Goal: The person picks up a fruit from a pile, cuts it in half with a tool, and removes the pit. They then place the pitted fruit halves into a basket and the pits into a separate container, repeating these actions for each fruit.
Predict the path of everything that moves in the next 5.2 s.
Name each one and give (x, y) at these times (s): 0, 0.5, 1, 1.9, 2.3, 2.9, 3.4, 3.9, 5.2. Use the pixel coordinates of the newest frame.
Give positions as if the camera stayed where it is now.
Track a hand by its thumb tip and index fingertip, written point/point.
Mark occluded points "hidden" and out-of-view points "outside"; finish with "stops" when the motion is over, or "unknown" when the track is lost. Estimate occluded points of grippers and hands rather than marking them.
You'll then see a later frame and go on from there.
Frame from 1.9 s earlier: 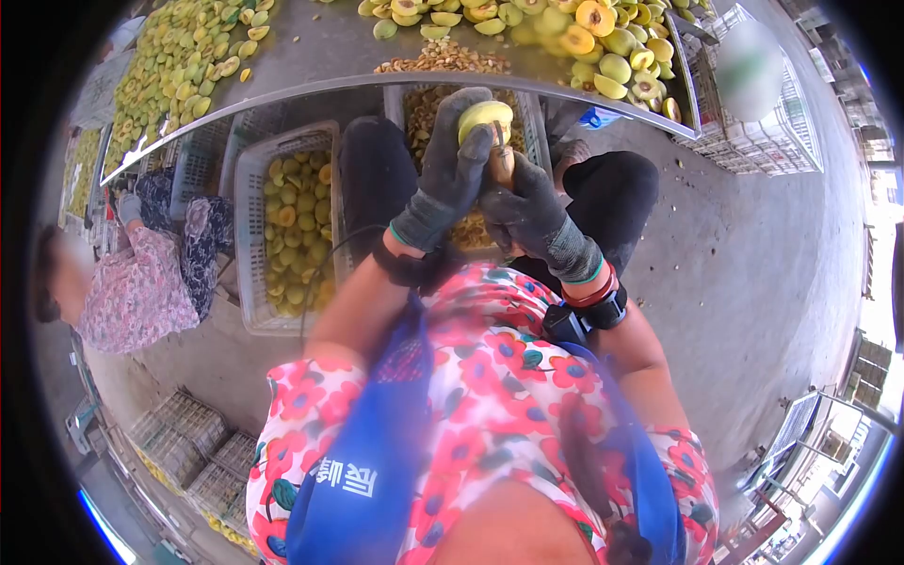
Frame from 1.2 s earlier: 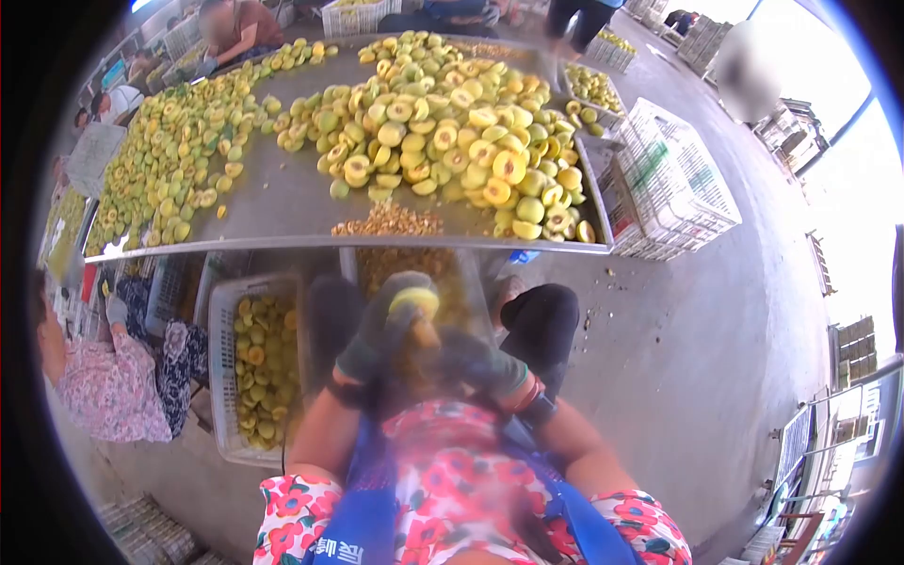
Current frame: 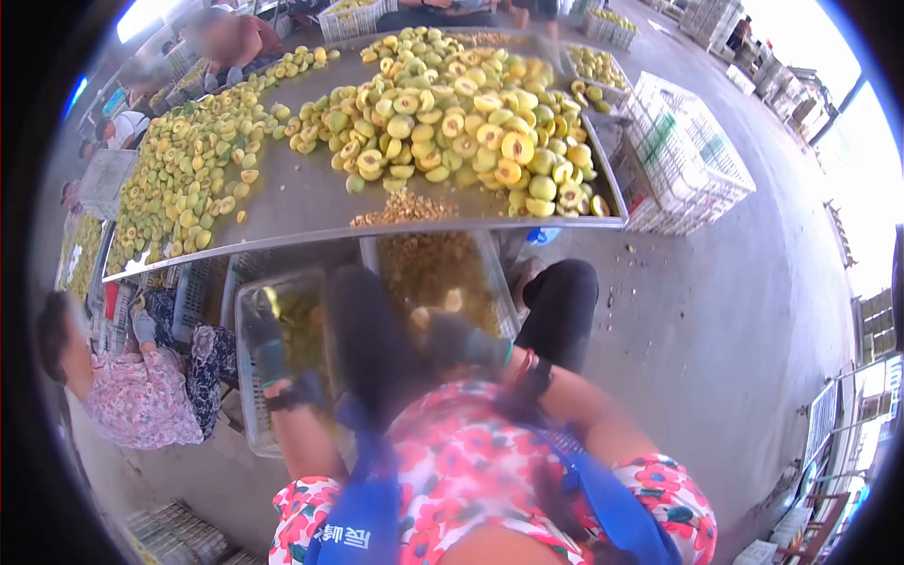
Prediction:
wooden-handled pitting knife: (422, 318) (500, 259) (604, 192) (502, 180) (537, 169) (580, 175) (575, 138) (559, 152) hidden
heap of peach halves: (449, 120) (449, 120) (493, 110) (470, 98) (493, 111) (481, 120) (476, 118) (454, 112) (433, 143)
left hand: (263, 294)/(254, 294) (417, 235)/(406, 207) (555, 189)/(562, 157) (485, 178)/(486, 160) (470, 172)/(469, 150) (421, 225)/(424, 192) (379, 266)/(381, 240) (376, 233)/(379, 202) (412, 374)/(407, 343)
right hand: (420, 334)/(418, 328) (492, 273)/(494, 263) (594, 196)/(599, 184) (497, 189)/(499, 170) (539, 178)/(537, 168) (576, 186)/(579, 172) (570, 140)/(576, 131) (552, 161)/(559, 148) (639, 386)/(748, 235)

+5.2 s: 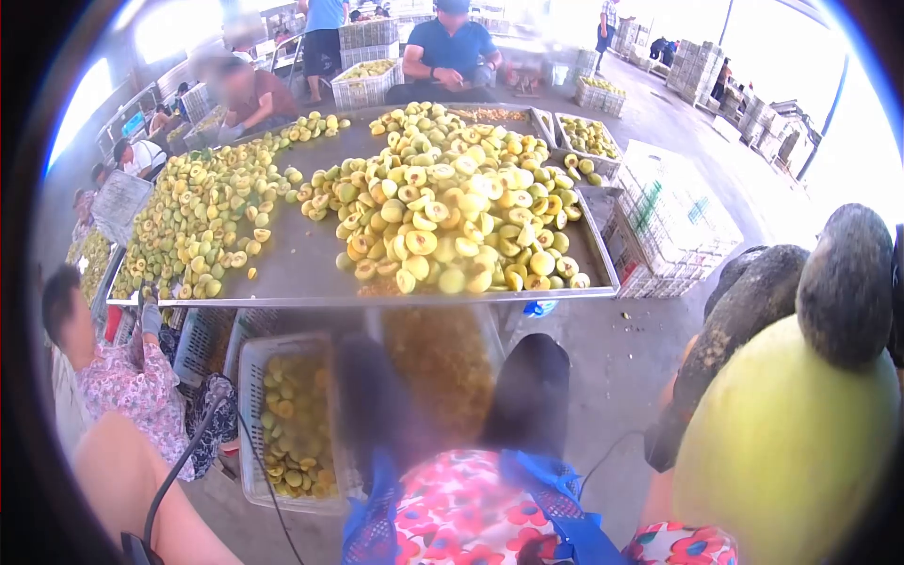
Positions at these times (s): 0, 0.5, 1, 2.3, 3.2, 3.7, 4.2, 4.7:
wooden-handled pitting knife: hidden (677, 330) (521, 333) (449, 375) (439, 387) (440, 385) (462, 376) (479, 367)
yellow-green peach half: (784, 438) (619, 321) (484, 333) (420, 350) (425, 359) (344, 357) hidden hidden
left hand: (414, 431)/(410, 404) (409, 422)/(403, 384) unknown
right hand: (603, 415)/(688, 286) (622, 325)/(676, 225) (492, 333)/(491, 302) (441, 392)/(439, 381) (433, 407)/(426, 401) (439, 403)/(442, 387) (458, 383)/(465, 377) (472, 382)/(477, 368)

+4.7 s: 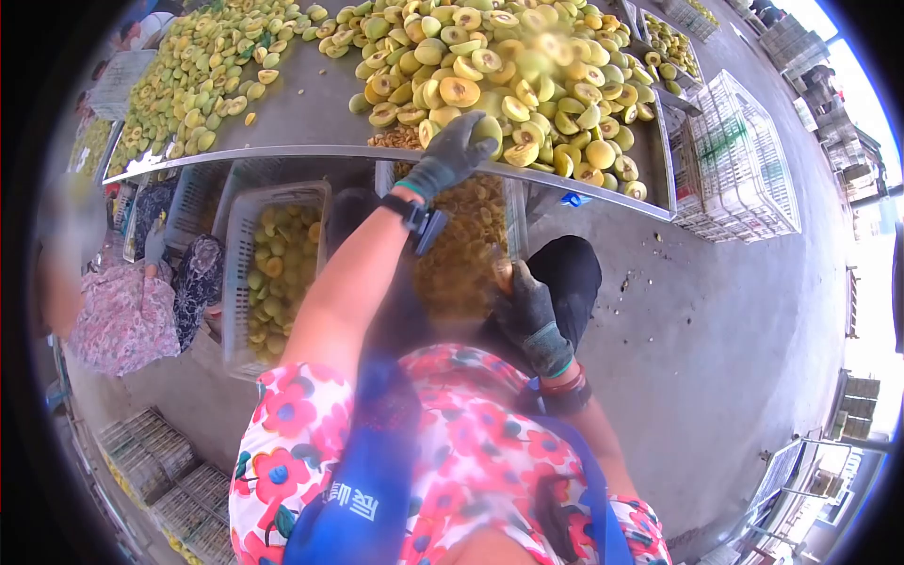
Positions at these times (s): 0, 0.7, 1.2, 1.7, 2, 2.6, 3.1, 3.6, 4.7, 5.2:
wooden-handled pitting knife: (503, 273) (487, 285) (477, 292) (471, 294) (462, 294) (453, 301) (445, 324) (414, 313) (467, 276) (475, 261)
yellow-green peach half: (484, 134) (456, 259) (464, 271) (455, 269) (449, 271) (452, 274) (448, 310) (389, 290) hidden hidden
yellow-green peach half: (428, 133) (428, 133) (428, 133) (428, 133) (428, 133) (428, 133) (428, 133) (428, 133) (433, 136) (439, 189)
left hand: (492, 142)/(481, 115) (441, 253)/(463, 210) (458, 248)/(477, 242) (429, 205)/(480, 239) (430, 206)/(475, 247) (444, 229)/(465, 244) (460, 278)/(465, 282) (372, 239)/(402, 259) (428, 146)/(418, 120) (441, 196)/(442, 169)
right hand: (490, 290)/(501, 273) (474, 295)/(486, 270) (469, 307)/(482, 281) (460, 306)/(463, 296) (452, 304)/(456, 291) (436, 324)/(429, 310) (436, 349)/(427, 341) (405, 337)/(403, 326) (457, 298)/(453, 292) (463, 266)/(463, 258)

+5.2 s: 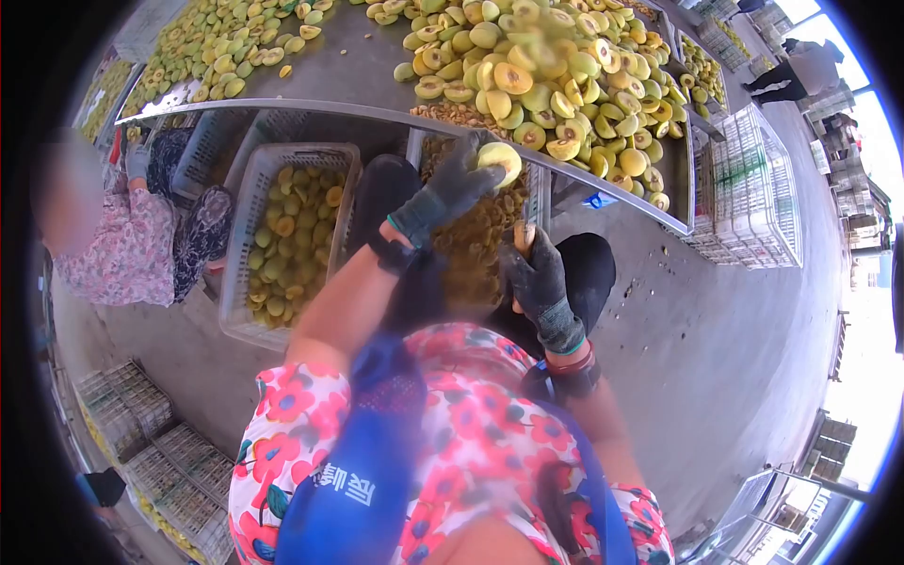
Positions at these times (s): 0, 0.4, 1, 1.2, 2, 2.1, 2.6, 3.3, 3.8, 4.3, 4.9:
wooden-handled pitting knife: (523, 239) (525, 245) (524, 249) (518, 253) (497, 267) (498, 274) (489, 270) (495, 236) (527, 233) (557, 238) (553, 245)
yellow-green peach half: (499, 164) (513, 212) (510, 213) (512, 217) (508, 238) (509, 247) (499, 233) hidden hidden hidden hidden
yellow-green peach half: (530, 136) (530, 136) (530, 136) (530, 136) (530, 136) (530, 136) (530, 136) (530, 136) (537, 134) (546, 132) (542, 206)
left hand: (504, 170)/(503, 145) (512, 205)/(522, 186) (510, 224)/(514, 180) (512, 229)/(519, 187) (504, 200)/(525, 227) (516, 214)/(527, 237) (497, 186)/(522, 223) (436, 125)/(428, 106) (541, 130)/(538, 121) (554, 131)/(548, 120) (544, 218)/(550, 180)
right hand: (511, 242)/(510, 235) (511, 250)/(515, 236) (502, 262)/(503, 244) (498, 271)/(496, 248) (478, 276)/(477, 260) (489, 286)/(478, 277) (478, 291)/(476, 284) (495, 247)/(507, 211) (524, 247)/(535, 207) (542, 244)/(565, 213) (536, 253)/(551, 236)

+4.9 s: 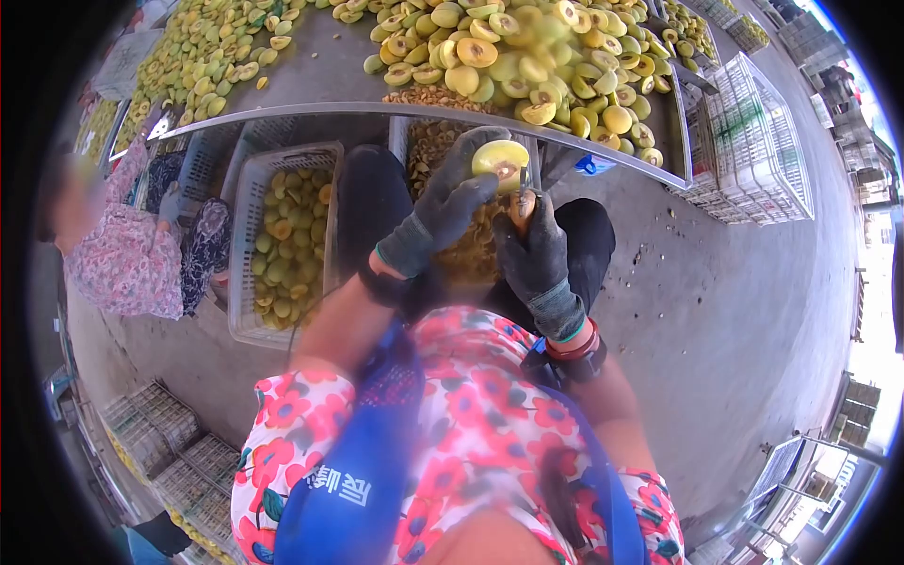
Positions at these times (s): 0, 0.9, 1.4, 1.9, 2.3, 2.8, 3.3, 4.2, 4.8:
wooden-handled pitting knife: (521, 206) (519, 207) (520, 208) (507, 215) (508, 227) (498, 235) (497, 257) (471, 209) (534, 214)
yellow-green peach half: (500, 165) (503, 167) (500, 171) (494, 174) (491, 182) (488, 193) (477, 222) (264, 196) hidden
left hand: (497, 175)/(502, 137) (508, 178)/(499, 143) (503, 185)/(497, 137) (497, 182)/(493, 143) (496, 191)/(501, 153) (496, 206)/(500, 163) (485, 233)/(507, 204) (326, 134)/(305, 116) (542, 123)/(542, 103)
right hand: (505, 217)/(517, 196) (496, 221)/(507, 193) (496, 224)/(498, 190) (492, 225)/(490, 201) (492, 248)/(485, 232) (478, 258)/(476, 244) (498, 286)/(493, 281) (457, 223)/(460, 224) (524, 212)/(519, 212)

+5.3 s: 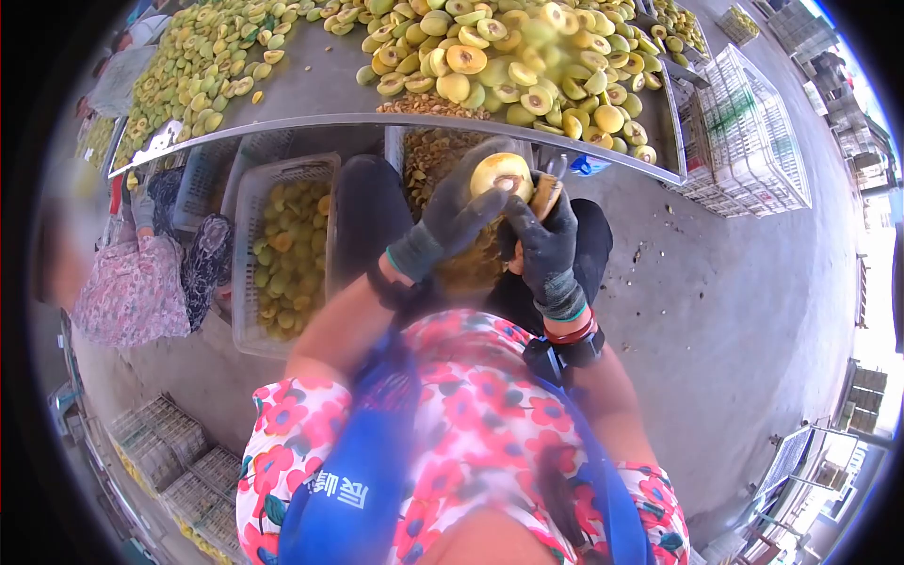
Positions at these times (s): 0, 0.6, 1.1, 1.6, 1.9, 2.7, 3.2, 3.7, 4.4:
wooden-handled pitting knife: (544, 198) (502, 219) (492, 230) (483, 252) (462, 244) (477, 223) (487, 220) (497, 206) (489, 220)
yellow peach half: (500, 179) (475, 183) (479, 195) (477, 212) (447, 179) hidden hidden hidden hidden
yellow peach half: (453, 86) (453, 86) (453, 86) (453, 86) (453, 86) (455, 86) (455, 91) (461, 156) (462, 180)
left hand: (502, 186)/(498, 144) (466, 176)/(481, 156) (476, 185)/(485, 165) (476, 200)/(493, 181) (424, 161)/(458, 161) (465, 102)/(448, 73) (460, 92)/(448, 80) (439, 133)/(478, 145) (454, 168)/(469, 151)
right hand: (511, 203)/(521, 183) (484, 241)/(492, 212) (476, 253)/(475, 220) (481, 274)/(472, 268) (458, 269)/(452, 266) (473, 238)/(468, 232) (476, 240)/(472, 230) (480, 220)/(483, 206) (472, 240)/(467, 229)

